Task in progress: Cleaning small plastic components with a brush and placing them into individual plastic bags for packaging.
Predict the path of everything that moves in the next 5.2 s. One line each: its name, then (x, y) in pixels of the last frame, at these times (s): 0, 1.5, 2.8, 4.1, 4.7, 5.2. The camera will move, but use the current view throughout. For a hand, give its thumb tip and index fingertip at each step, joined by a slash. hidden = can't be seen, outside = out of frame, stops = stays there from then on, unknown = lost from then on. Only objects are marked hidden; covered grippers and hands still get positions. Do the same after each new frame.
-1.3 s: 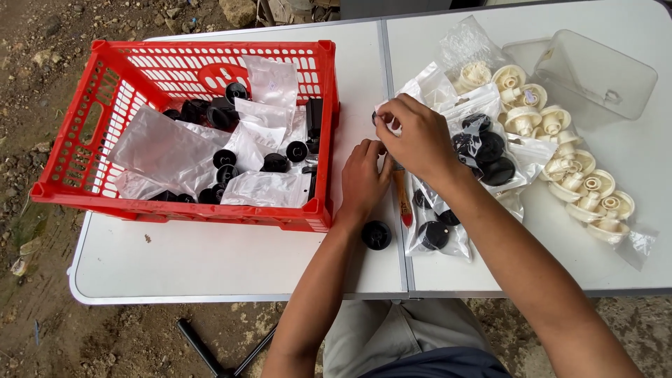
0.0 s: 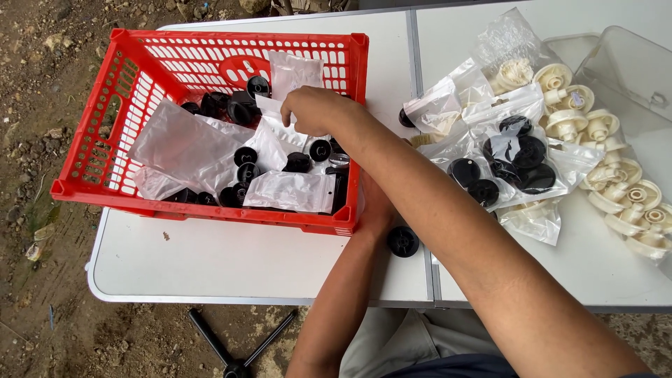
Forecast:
wooden paintbrush with red tip: hidden (436, 205) (472, 155) (465, 167) (463, 170) (466, 173)
round black plastic knob: (402, 242) (402, 242) (435, 156) (397, 145) stops
small clear and white zip bag: (279, 116) (403, 141) (450, 198) stops
left hand: (407, 158)/(398, 146) (380, 138)/(373, 131) (432, 171)/(436, 131) (408, 157)/(399, 124) (409, 159)/(408, 126) (407, 161)/(407, 125)
right hand: (307, 122)/(287, 128) (454, 199)/(430, 204) (440, 174)/(445, 131) (455, 163)/(444, 156) (453, 164)/(445, 161) (451, 167)/(442, 162)

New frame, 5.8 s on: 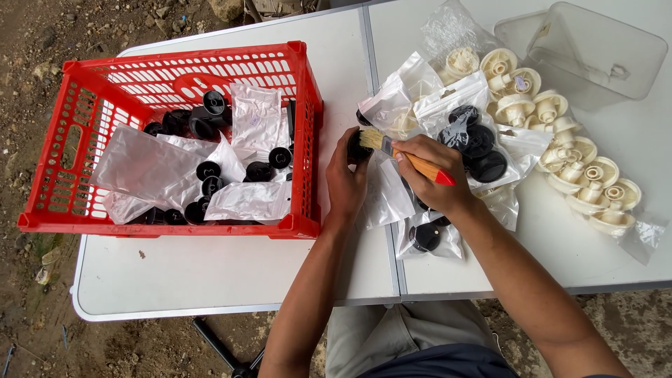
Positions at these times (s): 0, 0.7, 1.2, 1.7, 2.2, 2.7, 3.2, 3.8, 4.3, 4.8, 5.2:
wooden paintbrush with red tip: (406, 156) (403, 166) (407, 155) (408, 158) (399, 168) (412, 157) (409, 157) (413, 153) (409, 170) (416, 152) (423, 149)
round black plastic knob: (358, 147) (358, 145) (357, 147) (360, 147) (355, 148) (347, 139) (357, 140) (356, 142) (353, 144) (357, 138) (362, 137)
left hand: (367, 155)/(356, 126) (363, 158)/(353, 126) (367, 153)/(354, 126) (371, 156)/(360, 128) (362, 156)/(351, 128) (366, 146)/(329, 119) (373, 150)/(350, 120) (370, 152)/(350, 125) (361, 153)/(351, 124) (359, 152)/(337, 123) (368, 149)/(348, 127)
right hand: (399, 151)/(391, 150) (389, 162)/(381, 159) (398, 150)/(389, 146) (399, 152)/(393, 153) (388, 163)/(384, 167) (403, 153)/(393, 150) (400, 152)/(391, 151) (408, 149)/(397, 144) (399, 163)/(390, 165) (412, 145)/(400, 141) (420, 143)/(408, 138)

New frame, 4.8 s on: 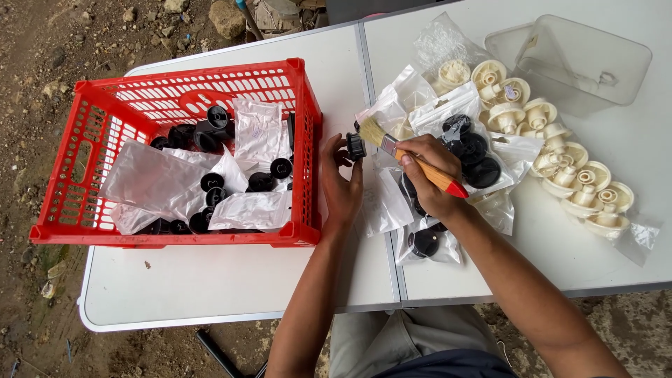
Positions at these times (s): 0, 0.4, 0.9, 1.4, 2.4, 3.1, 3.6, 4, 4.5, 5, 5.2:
wooden paintbrush with red tip: (412, 160) (415, 157) (408, 167) (417, 161) (404, 160) (383, 197) (372, 192) (346, 190) (342, 173) stops
round black plastic knob: (355, 147) (360, 146) (357, 155) (364, 152) (358, 142) (390, 152) (409, 168) (394, 184) (430, 174) (430, 177) (427, 179)
small clear and white zip bag: (384, 200) (384, 200) (384, 200) (384, 200) (384, 200) (384, 200) (384, 200) (376, 211) (387, 160) (391, 184) (389, 184)
left hand: (357, 160)/(335, 133) (366, 157)/(347, 137) (359, 158)/(352, 143) (346, 154)/(337, 154) (350, 155)/(335, 144) (378, 164)/(373, 161) (380, 197)/(364, 202) (354, 200)/(347, 194) (363, 149)/(371, 150) (374, 166)/(372, 171) (374, 162)/(371, 165)
right hand: (407, 153)/(396, 149) (415, 151)/(403, 146) (401, 159)/(392, 159) (406, 155)/(397, 154) (422, 170)/(400, 159) (400, 165)/(388, 127) (403, 181)/(390, 163) (390, 190)/(391, 194) (406, 171)/(408, 164) (413, 172)/(407, 179) (408, 176)/(404, 181)

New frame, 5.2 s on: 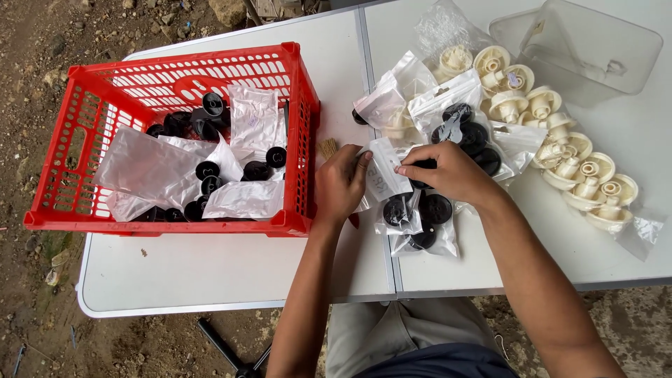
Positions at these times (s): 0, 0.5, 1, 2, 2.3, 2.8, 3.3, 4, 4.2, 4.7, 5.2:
round black plastic knob: (423, 170) (414, 166) (425, 152) (399, 159) (388, 169) (387, 169) (384, 172) (375, 171) (376, 176) (368, 187) (373, 179)
small clear and white zip bag: (382, 174) (383, 180) (387, 173) (388, 176) (386, 179) (386, 179) (383, 180) (372, 185) (372, 196) (368, 186) (377, 178)
left hand: (369, 153)/(367, 156) (390, 163)/(387, 166) (381, 165)/(380, 180) (406, 198)/(376, 141) (403, 188)/(372, 138) (409, 189)/(369, 135) (399, 194)/(375, 137) (379, 190)/(372, 139) (357, 163)/(363, 145) (351, 153)/(348, 151) (368, 156)/(366, 155)
right hand: (404, 168)/(400, 172) (389, 167)/(391, 166) (408, 152)/(414, 155) (396, 170)/(406, 141) (386, 168)/(386, 155) (394, 155)/(392, 153) (383, 164)/(389, 158) (384, 175)/(381, 156) (384, 168)/(379, 160) (381, 178)/(377, 163) (390, 176)/(390, 144)

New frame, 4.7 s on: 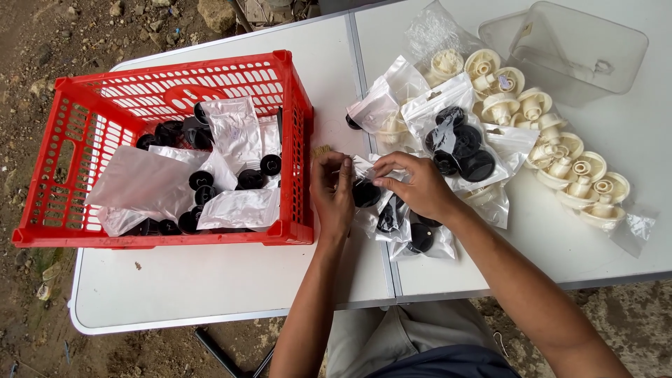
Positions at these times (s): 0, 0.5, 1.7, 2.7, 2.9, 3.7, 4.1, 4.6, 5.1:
round black plastic knob: (364, 192) (368, 183) (360, 188) (377, 185) (376, 185) (381, 160) (361, 145) (356, 155) (367, 167)
small clear and white zip bag: (364, 191) (373, 183) (365, 185) (379, 180) (379, 179) (381, 154) (361, 140) (355, 149) (367, 160)
left hand: (346, 159)/(343, 156) (363, 161)/(361, 160) (354, 158)/(346, 163) (366, 162)/(365, 164) (362, 162)/(364, 160) (360, 165)/(349, 154) (341, 160)/(332, 160) (349, 160)/(334, 150) (354, 161)/(345, 154)
right hand: (377, 183)/(372, 168) (386, 180)/(385, 149) (388, 179)/(374, 143) (378, 157)/(377, 149) (378, 158)/(377, 151) (391, 122)/(395, 133) (382, 159)/(395, 123) (381, 171)/(381, 141) (372, 150)/(375, 137)

